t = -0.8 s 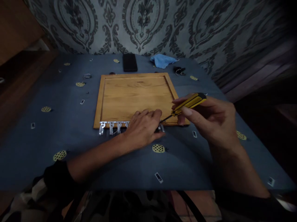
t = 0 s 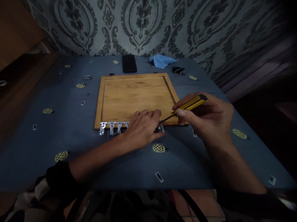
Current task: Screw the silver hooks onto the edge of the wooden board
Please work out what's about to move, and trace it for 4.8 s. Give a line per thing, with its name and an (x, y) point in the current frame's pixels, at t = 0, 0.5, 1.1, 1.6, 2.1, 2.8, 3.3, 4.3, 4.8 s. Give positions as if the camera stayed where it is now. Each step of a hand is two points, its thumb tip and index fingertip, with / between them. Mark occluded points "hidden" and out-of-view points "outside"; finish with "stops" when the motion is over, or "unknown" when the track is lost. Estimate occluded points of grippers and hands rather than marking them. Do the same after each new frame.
yellow and black screwdriver: (185, 108) (187, 105) (182, 106) (182, 106) (190, 104) (183, 106) (182, 106) (184, 107) (184, 108)
right hand: (170, 110)/(179, 109) (172, 105)/(182, 107) (172, 111)/(171, 107) (172, 110)/(170, 104) (175, 103)/(184, 104) (175, 110)/(174, 109) (174, 110)/(171, 101) (167, 108)/(178, 110) (171, 111)/(174, 109)

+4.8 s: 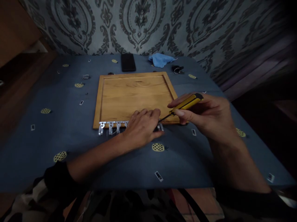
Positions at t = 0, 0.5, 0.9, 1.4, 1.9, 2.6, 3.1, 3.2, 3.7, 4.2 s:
yellow and black screwdriver: (183, 107) (182, 107) (191, 102) (182, 104) (179, 106) (185, 103) (182, 105) (183, 105) (196, 99) (185, 102)
right hand: (170, 110)/(173, 108) (167, 113)/(172, 110) (177, 100)/(185, 103) (164, 107)/(175, 106) (169, 111)/(168, 106) (178, 111)/(175, 112) (169, 105)/(181, 114) (168, 105)/(181, 112) (183, 94)/(193, 103) (169, 101)/(180, 109)

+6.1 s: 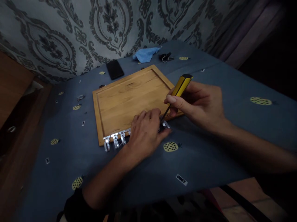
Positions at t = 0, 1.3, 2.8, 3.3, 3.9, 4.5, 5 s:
yellow and black screwdriver: (177, 94) (176, 99) (186, 93) (182, 93) (176, 98) (170, 100) (167, 107)
right hand: (161, 100)/(168, 101) (163, 109)/(168, 108) (169, 97)/(174, 99) (168, 96)/(172, 98) (161, 107)/(167, 103) (175, 89)/(164, 90) (163, 89)/(175, 106)

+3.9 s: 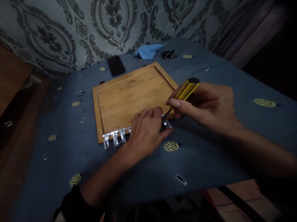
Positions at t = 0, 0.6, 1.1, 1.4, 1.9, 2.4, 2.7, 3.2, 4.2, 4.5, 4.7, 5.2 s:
yellow and black screwdriver: (181, 96) (177, 97) (172, 104) (172, 103) (174, 102) (189, 101) (189, 102) (177, 105) (184, 87) (193, 89) (197, 92) (188, 97)
right hand: (164, 105)/(170, 101) (183, 85)/(170, 86) (171, 85)/(180, 104) (159, 86)/(181, 106) (163, 88)/(177, 101) (194, 77)/(200, 98) (194, 78)/(199, 100) (176, 87)/(187, 111) (197, 64)/(195, 72) (210, 58)/(209, 75) (208, 65)/(215, 86) (199, 66)/(201, 92)

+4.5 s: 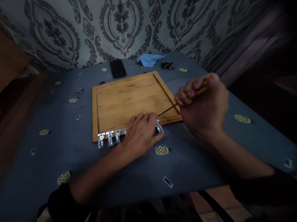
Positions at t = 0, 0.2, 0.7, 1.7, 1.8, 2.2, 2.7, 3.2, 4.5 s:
yellow and black screwdriver: (186, 100) (189, 103) (181, 106) (169, 105) (169, 105) (179, 105) (174, 104) (175, 104) (172, 99)
left hand: (163, 133)/(156, 122) (163, 134)/(156, 123) (162, 132)/(157, 121) (163, 134)/(157, 120) (164, 134)/(156, 119) (192, 90)/(205, 79) (181, 99)/(189, 95) (181, 100)/(190, 96) (189, 103)/(173, 103)
right hand: (201, 75)/(199, 90) (199, 82)/(203, 99) (192, 82)/(192, 103) (172, 83)/(165, 105) (177, 83)/(159, 102) (190, 89)/(161, 110) (158, 134)/(155, 123) (152, 131)/(149, 123) (153, 131)/(150, 121)

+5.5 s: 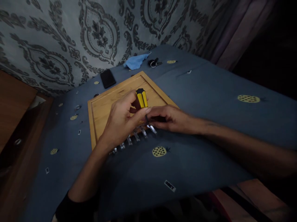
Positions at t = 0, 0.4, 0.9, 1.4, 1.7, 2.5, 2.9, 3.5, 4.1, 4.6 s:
left hand: (151, 108)/(146, 105) (150, 109)/(150, 85) (149, 110)/(151, 82) (153, 108)/(156, 84) (149, 106)/(158, 81) (148, 108)/(155, 89) (150, 109)/(153, 82) (148, 110)/(154, 89) (148, 110)/(160, 89) (146, 110)/(162, 87)

